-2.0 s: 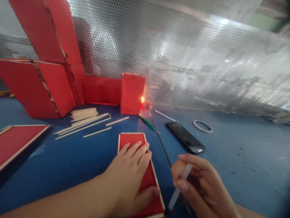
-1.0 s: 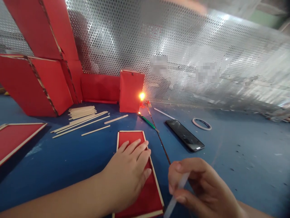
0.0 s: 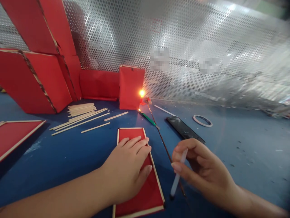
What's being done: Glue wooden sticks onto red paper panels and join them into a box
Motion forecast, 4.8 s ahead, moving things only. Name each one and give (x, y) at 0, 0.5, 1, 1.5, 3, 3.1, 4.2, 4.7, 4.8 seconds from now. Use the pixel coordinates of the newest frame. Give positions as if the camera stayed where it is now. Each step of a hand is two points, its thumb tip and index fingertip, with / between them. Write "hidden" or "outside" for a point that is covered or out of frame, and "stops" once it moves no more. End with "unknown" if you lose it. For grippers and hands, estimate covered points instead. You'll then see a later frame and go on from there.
translucent glue stick with a blackened tip: (179, 173) (174, 153) (157, 122) (153, 115) (151, 118) stops
left hand: (149, 166)/(151, 150) (143, 162)/(143, 139) (140, 162)/(140, 158) (139, 165)/(141, 158) (141, 164)/(144, 151) (141, 165)/(144, 150) (141, 165)/(147, 148) stops
right hand: (172, 160)/(176, 154) (173, 147)/(177, 139) (156, 118)/(159, 114) (153, 111)/(156, 105) (150, 114)/(152, 108) (150, 113)/(152, 107) (151, 111)/(155, 108) stops

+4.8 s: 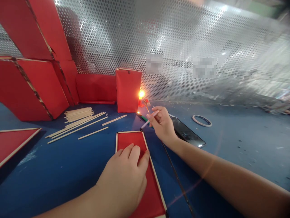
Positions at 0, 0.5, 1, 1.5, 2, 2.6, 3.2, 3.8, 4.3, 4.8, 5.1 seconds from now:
translucent glue stick with a blackened tip: (150, 120) (152, 119) (151, 125) (152, 127) (153, 130) (151, 130) (150, 130) stops
right hand: (148, 115)/(152, 111) (150, 114)/(154, 111) (154, 122)/(163, 126) (154, 126)/(154, 130) (156, 128)/(154, 135) (154, 129)/(149, 131) (152, 130)/(148, 131) (153, 130)/(150, 131) (152, 129)/(149, 132) (152, 130)/(149, 130) (152, 131)/(149, 132)

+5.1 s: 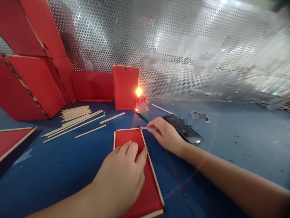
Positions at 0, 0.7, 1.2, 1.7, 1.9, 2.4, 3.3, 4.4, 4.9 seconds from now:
translucent glue stick with a blackened tip: (147, 128) (147, 128) (148, 133) (156, 145) (166, 153) (178, 171) (170, 122) stops
left hand: (139, 165)/(146, 150) (139, 165)/(146, 150) (138, 167)/(145, 151) (122, 152)/(126, 157) (121, 140)/(128, 139) (136, 155)/(146, 152) (99, 100)/(85, 110) (142, 101)/(123, 110) (126, 93)/(120, 102)
right hand: (150, 128)/(147, 129) (150, 126)/(145, 129) (152, 128)/(148, 134) (156, 137)/(156, 146) (161, 147)/(163, 156) (168, 161)/(169, 172) (167, 120)/(166, 123) stops

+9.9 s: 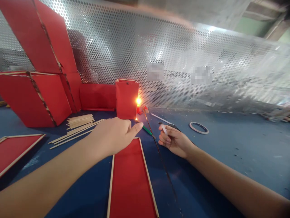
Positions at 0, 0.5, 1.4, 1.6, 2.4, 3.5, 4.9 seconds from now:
translucent glue stick with a blackened tip: (164, 129) (164, 130) (164, 130) (165, 129) (165, 129) (165, 132) (138, 186)
left hand: (143, 128)/(130, 138) (128, 104)/(132, 106) (115, 94)/(138, 103) (140, 115)/(140, 151) (140, 119)/(135, 161) (133, 113)/(128, 100) (113, 117)/(127, 119)
right hand: (162, 131)/(161, 130) (162, 130)/(161, 130) (162, 131)/(160, 130) (162, 130)/(161, 130) (162, 131)/(161, 130) (163, 130)/(161, 131) (142, 187)/(137, 185)

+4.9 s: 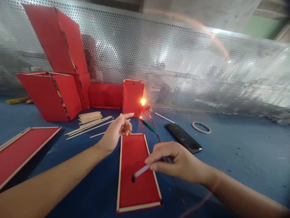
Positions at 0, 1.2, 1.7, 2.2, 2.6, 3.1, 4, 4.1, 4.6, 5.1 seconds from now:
translucent glue stick with a blackened tip: (145, 168) (128, 200) (127, 200) (127, 200) (128, 196) (129, 197) (127, 197) (127, 197) (126, 198) (127, 201)
left hand: (124, 112)/(134, 115) (139, 149)/(145, 137) (139, 149)/(144, 137) (141, 149)/(145, 137) (140, 149)/(145, 138) (140, 150)/(144, 138) (140, 150)/(144, 138) (140, 150)/(145, 138) (140, 150)/(145, 136) (141, 151)/(145, 139)
right hand: (149, 169)/(144, 167) (136, 197)/(130, 202) (136, 196)/(131, 203) (136, 193)/(130, 200) (140, 186)/(131, 195) (134, 192)/(131, 194) (133, 192)/(131, 201) (133, 190)/(131, 200) (131, 192)/(130, 203) (130, 194)/(130, 204)

